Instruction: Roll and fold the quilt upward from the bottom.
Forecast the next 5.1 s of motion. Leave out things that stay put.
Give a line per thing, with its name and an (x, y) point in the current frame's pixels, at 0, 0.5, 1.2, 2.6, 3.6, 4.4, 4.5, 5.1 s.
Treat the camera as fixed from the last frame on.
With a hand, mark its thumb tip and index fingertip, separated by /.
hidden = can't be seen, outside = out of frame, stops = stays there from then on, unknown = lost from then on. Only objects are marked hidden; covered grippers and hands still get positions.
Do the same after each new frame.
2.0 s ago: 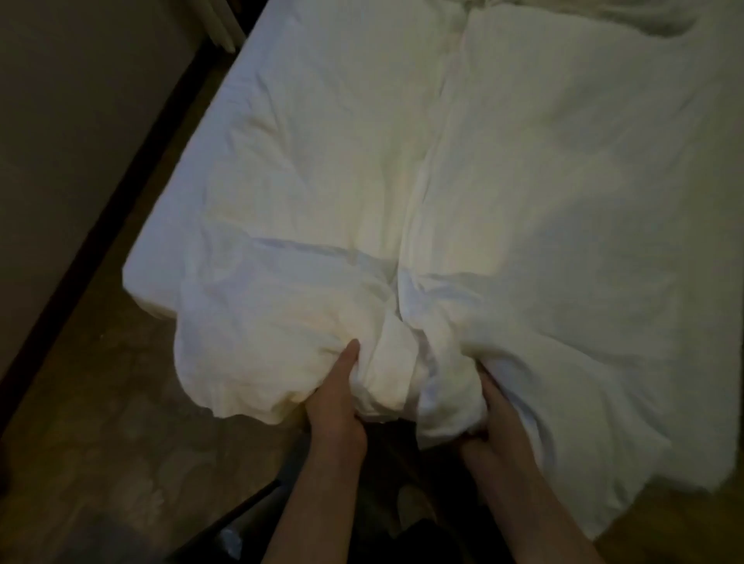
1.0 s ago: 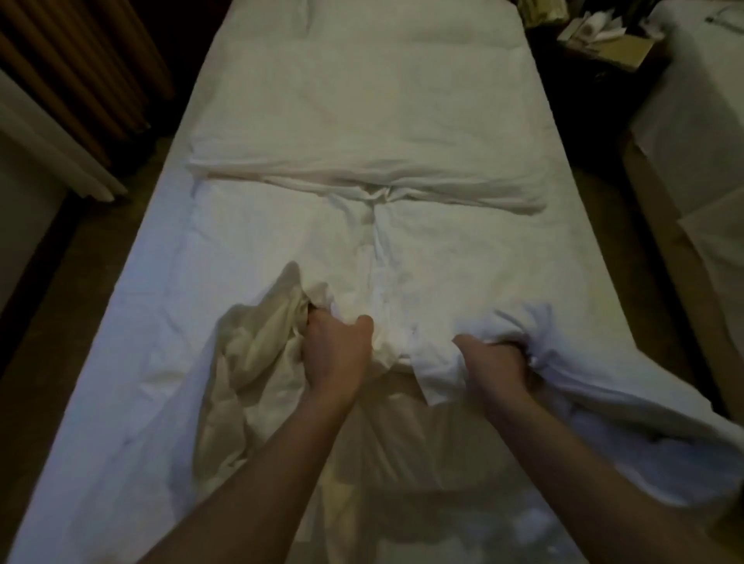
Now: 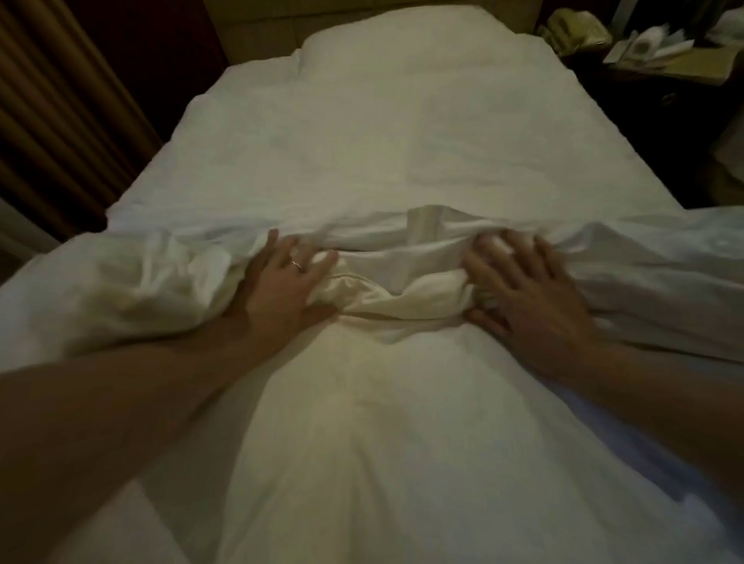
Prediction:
white quilt: (389, 302) (373, 285) (222, 301) (123, 315) (144, 328) (107, 362) (146, 361) (235, 352)
left hand: (334, 301)/(322, 260) (314, 278)/(302, 301) (141, 262)/(133, 281) (28, 356)/(52, 381) outside/(6, 507) outside/(40, 498) outside/(30, 508) (143, 509)/(118, 480)
right hand: (476, 310)/(476, 260) (453, 274)/(455, 290) (218, 268)/(256, 295) (83, 253)/(106, 260) (120, 302)/(137, 274) (24, 519)/(19, 479) (111, 388)/(124, 353) (254, 305)/(245, 286)

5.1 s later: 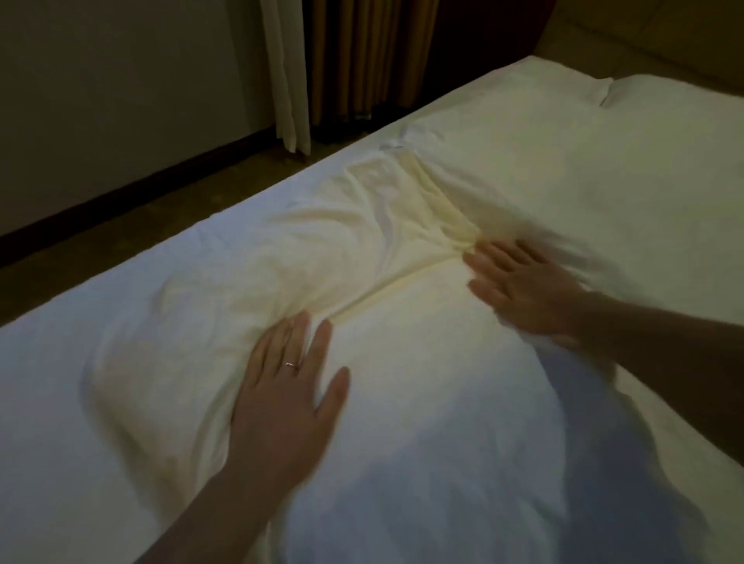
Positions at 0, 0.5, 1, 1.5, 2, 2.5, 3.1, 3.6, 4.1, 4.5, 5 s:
white quilt: (453, 314) (480, 315) (563, 309) (579, 308) (556, 324) (588, 409) (638, 519) (648, 533) outside outside outside
left hand: (336, 375)/(319, 335) (457, 365)/(430, 325) (535, 281)/(512, 273) (544, 230)/(538, 226) (529, 448)/(506, 394) outside/(520, 514) outside/(490, 562) outside outside unknown
right hand: (486, 288)/(477, 263) (502, 285)/(520, 318) (620, 342)/(642, 382) (634, 317)/(627, 312) (600, 331)/(597, 299) (570, 550)/(542, 477) outside outside outside outside outside

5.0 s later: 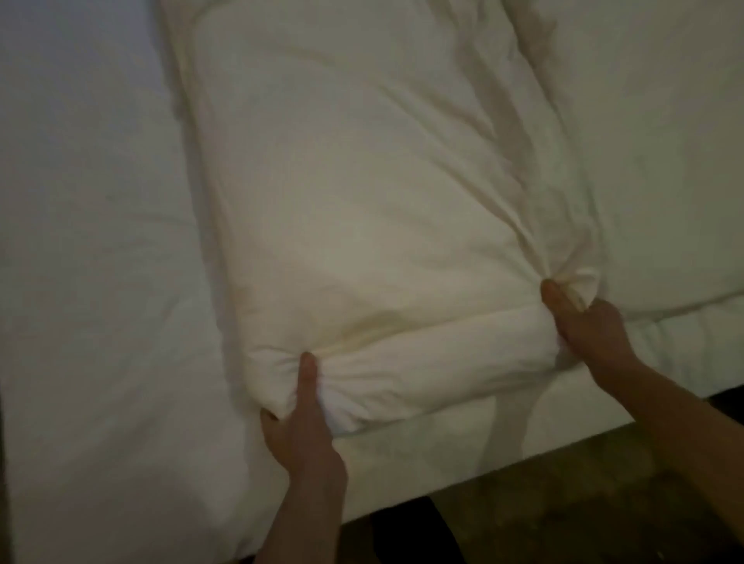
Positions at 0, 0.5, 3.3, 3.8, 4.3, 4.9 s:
white quilt: (442, 174) (451, 175) (405, 152) (396, 126) (387, 103) (356, 59)
left hand: (317, 358)/(294, 384) (274, 371)/(285, 352) unknown
right hand: (546, 282)/(564, 304) (611, 288)/(585, 272) (489, 95)/(474, 129) unknown

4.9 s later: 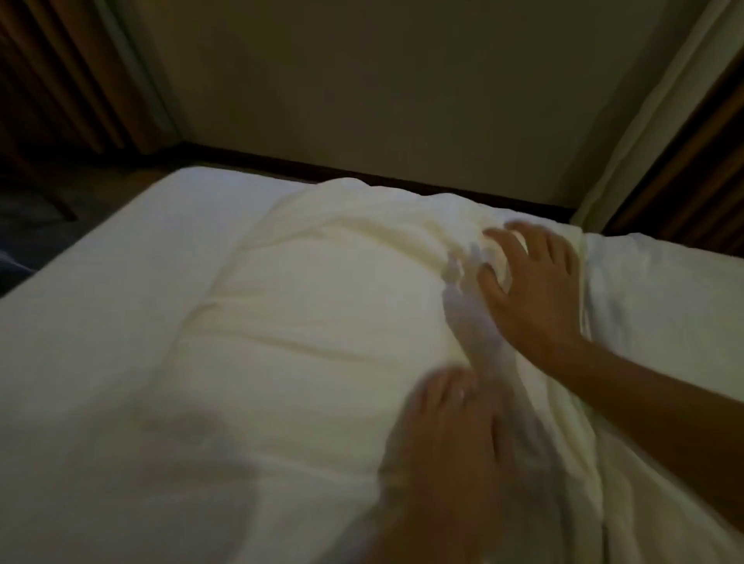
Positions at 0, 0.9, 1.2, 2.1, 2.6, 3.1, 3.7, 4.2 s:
white quilt: (430, 349) (409, 353) (419, 359) (428, 444) (425, 528) outside stops
left hand: (509, 427)/(504, 397) (397, 305)/(387, 276) (383, 355)/(365, 320) outside outside unknown
right hand: (484, 263)/(489, 243) (475, 283)/(491, 264) (473, 281)/(486, 264) outside outside unknown

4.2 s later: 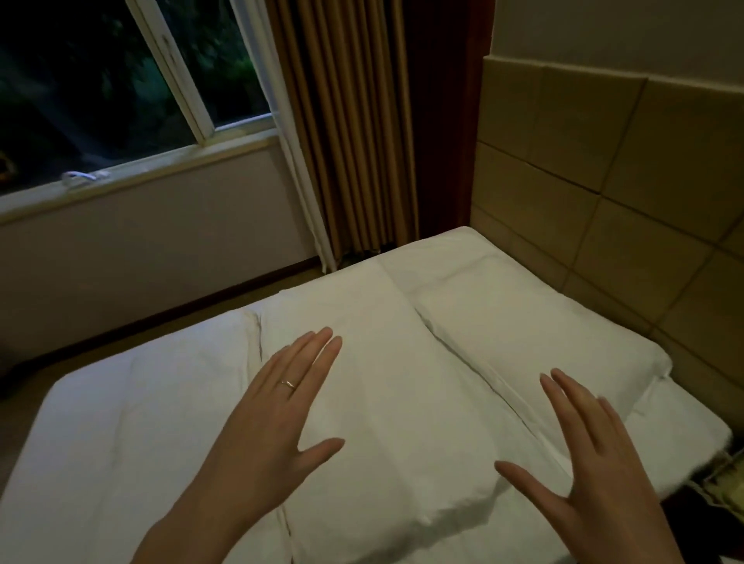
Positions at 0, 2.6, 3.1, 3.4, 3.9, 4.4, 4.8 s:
white quilt: (302, 424) (319, 395) (265, 402) (233, 402) (246, 410) (253, 378) (240, 379)
right hand: (500, 462)/(537, 379) (326, 370)/(345, 377) (163, 424)/(178, 429) (68, 464)/(85, 469) (50, 543)/(66, 540) (133, 425)/(136, 418) (188, 363)/(190, 345)

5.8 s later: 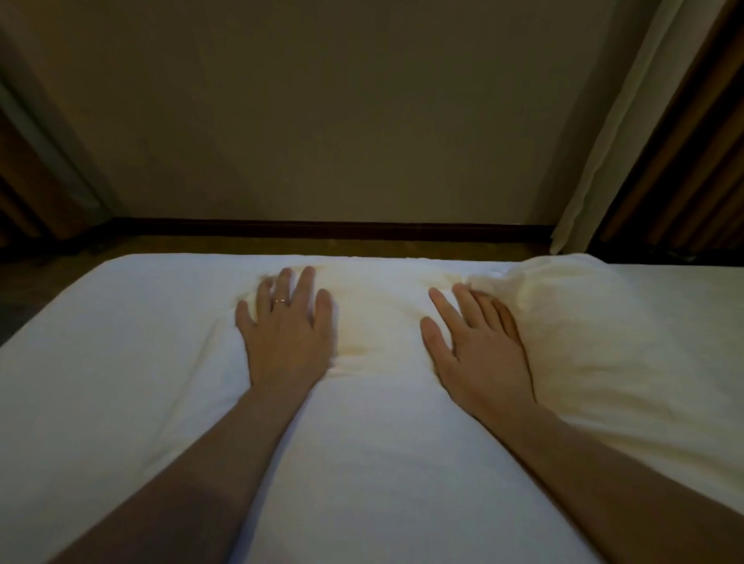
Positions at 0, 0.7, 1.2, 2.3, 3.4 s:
white quilt: (407, 407) (434, 556) outside hidden hidden
left hand: (318, 298)/(308, 270) (210, 444)/(210, 385) outside/(173, 516) unknown
right hand: (431, 321)/(435, 287) (531, 405)/(538, 333) outside unknown

